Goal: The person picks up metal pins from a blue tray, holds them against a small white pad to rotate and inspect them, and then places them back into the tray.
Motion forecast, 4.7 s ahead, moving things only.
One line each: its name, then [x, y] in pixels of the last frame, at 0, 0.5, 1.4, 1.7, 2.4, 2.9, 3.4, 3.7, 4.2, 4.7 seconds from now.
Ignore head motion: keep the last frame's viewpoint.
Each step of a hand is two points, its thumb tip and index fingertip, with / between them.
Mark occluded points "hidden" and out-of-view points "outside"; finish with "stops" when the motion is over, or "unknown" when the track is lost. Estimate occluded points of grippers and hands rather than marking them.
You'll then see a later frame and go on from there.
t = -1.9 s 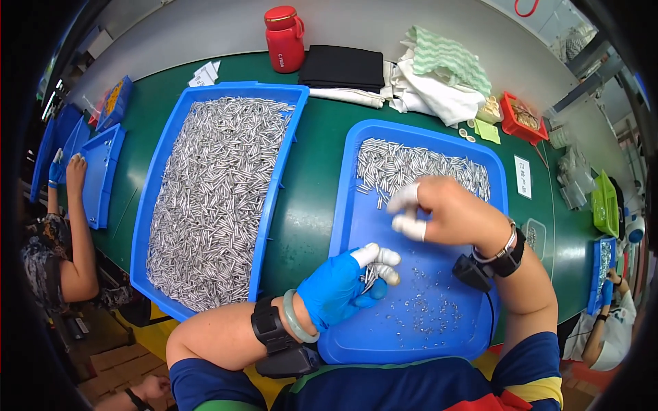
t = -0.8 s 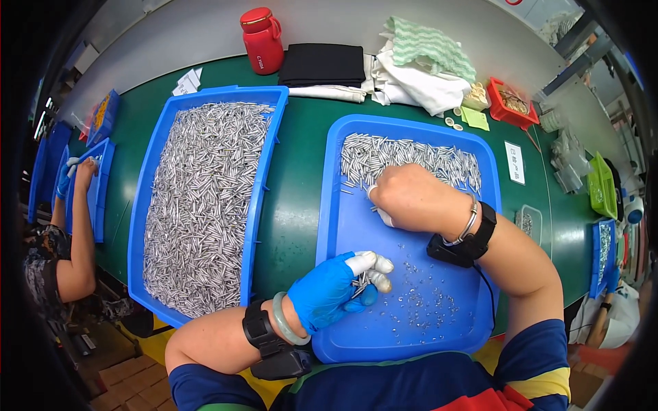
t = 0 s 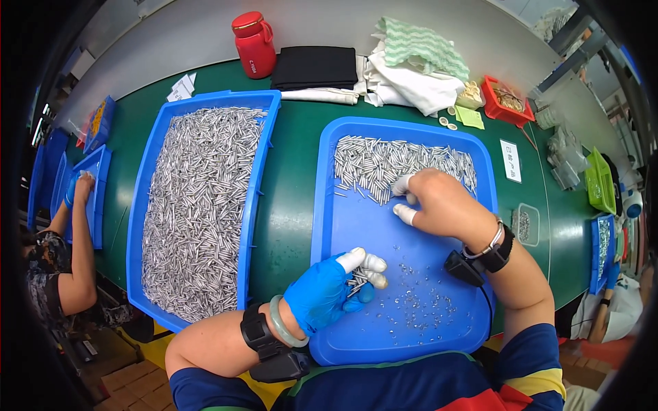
bunch of metal pins: [357, 281] [356, 281] [357, 282] [358, 281] [358, 276] [359, 272] [362, 281] [366, 288] [367, 296] [367, 296]
left hand: [358, 252]/[382, 268] [358, 252]/[382, 268] [360, 253]/[382, 268] [360, 253]/[382, 267] [354, 246]/[383, 260] [350, 238]/[385, 250] [363, 254]/[390, 263] [369, 262]/[395, 272] [373, 270]/[399, 280] [376, 272]/[401, 281]
right hand: [406, 209]/[404, 198] [391, 192]/[385, 185] [389, 197]/[386, 190] [386, 198]/[384, 191] [398, 205]/[393, 195] [395, 232]/[392, 225] [403, 204]/[390, 196] [411, 221]/[393, 213] [414, 232]/[399, 227] [382, 220]/[378, 215]

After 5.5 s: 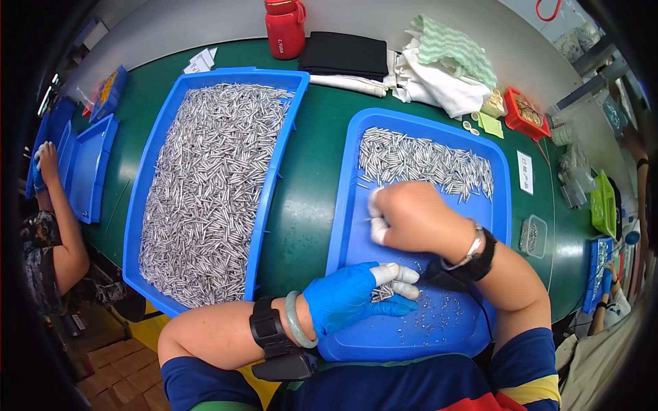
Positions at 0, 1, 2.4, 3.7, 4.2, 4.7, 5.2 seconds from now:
bunch of metal pins: [382, 292] [378, 282] [378, 280] [377, 270] [379, 281] stops
left hand: [395, 266]/[414, 278] [385, 255]/[402, 273] [386, 255]/[402, 271] [377, 243]/[403, 248] [382, 254]/[408, 263] [384, 254]/[409, 263] unknown
right hand: [384, 224]/[384, 217] [372, 188]/[377, 181] [383, 186]/[385, 181] [414, 228]/[407, 216] [412, 198]/[405, 189] [406, 199]/[393, 188] [397, 195]/[396, 190]

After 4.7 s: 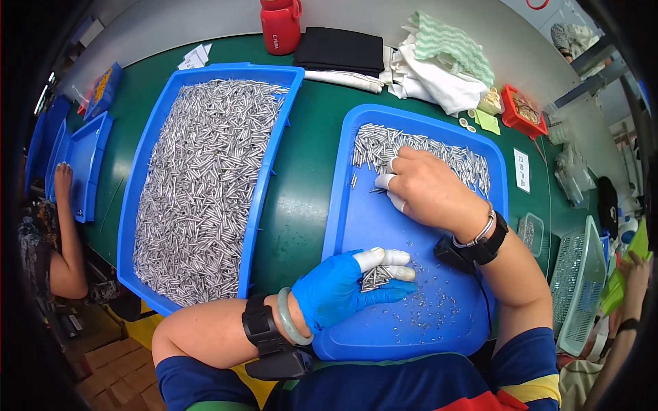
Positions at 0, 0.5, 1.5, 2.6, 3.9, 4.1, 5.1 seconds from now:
right hand: [402, 195]/[389, 185] [393, 192]/[392, 186] [397, 187]/[400, 180] [401, 195]/[399, 189] [399, 213]/[380, 208] [396, 218]/[380, 216] [404, 243]/[395, 226]

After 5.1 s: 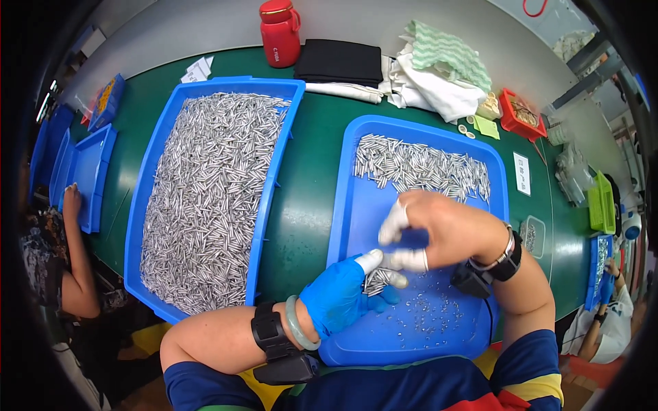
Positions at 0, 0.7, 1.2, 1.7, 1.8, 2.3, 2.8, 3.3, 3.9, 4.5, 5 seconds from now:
bunch of metal pins: [376, 281] [375, 291] [377, 306] [377, 305] [376, 305] [377, 304] [377, 303] [377, 298] [375, 283] [378, 281] [373, 286]
left hand: [379, 249]/[402, 260] [383, 267]/[400, 282] [388, 285]/[403, 300] stops
right hand: [408, 251]/[399, 235] [419, 199]/[402, 187] [424, 202]/[420, 195] [424, 208]/[425, 203] [429, 211]/[430, 205] [415, 206]/[416, 197] [418, 207]/[423, 202] [413, 200]/[415, 196] [408, 229]/[398, 225] [418, 187]/[407, 180] [423, 190]/[421, 183]

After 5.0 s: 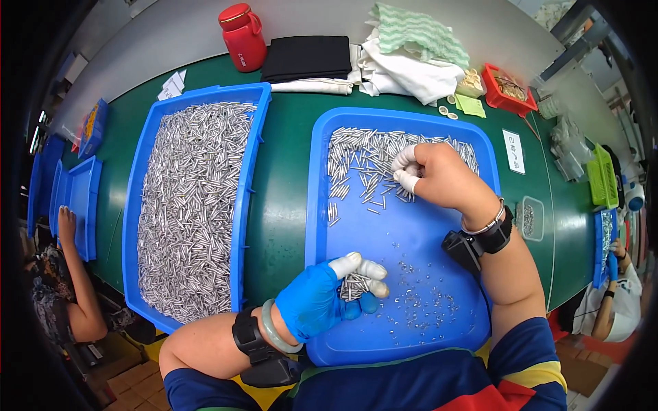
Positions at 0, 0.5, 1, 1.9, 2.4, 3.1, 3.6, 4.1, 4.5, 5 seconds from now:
right hand: [402, 179]/[400, 172] [397, 194]/[394, 189] [401, 176]/[398, 173] [398, 202]/[392, 197] [387, 265]/[379, 256] [382, 207]/[383, 199] [387, 220]/[386, 209] [391, 204]/[389, 192] [380, 215]/[381, 202] [381, 215]/[381, 204]

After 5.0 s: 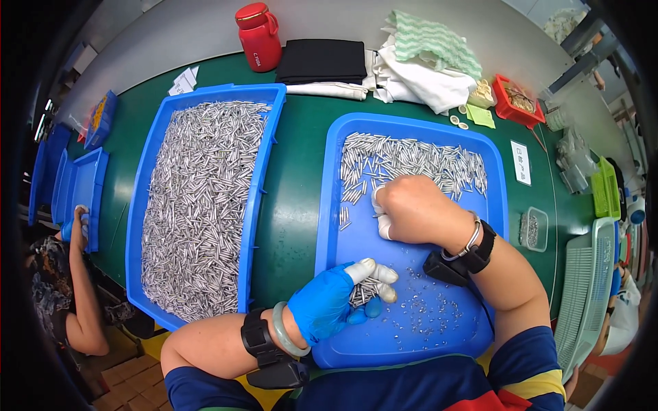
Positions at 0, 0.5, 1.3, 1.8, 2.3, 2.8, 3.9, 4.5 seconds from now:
bunch of metal pins: [363, 292] [364, 290] [366, 293] [368, 288] [356, 276] [356, 274] [211, 222] hidden
single metal pin: hidden hidden [341, 238] [362, 232] [383, 220] [376, 211] [387, 186] hidden
left hand: [368, 264]/[392, 278] [366, 259]/[392, 276] [370, 264]/[391, 278] [370, 260]/[394, 275] [349, 240]/[381, 257] [337, 234]/[380, 245] [201, 191]/[224, 200] [315, 145]/[338, 142]
right hand: [390, 221]/[391, 211] [367, 215]/[359, 209] [376, 268]/[372, 254] [372, 242]/[375, 231] [385, 218]/[379, 211] [382, 212]/[374, 207] [390, 187]/[385, 184] [380, 197]/[378, 190]

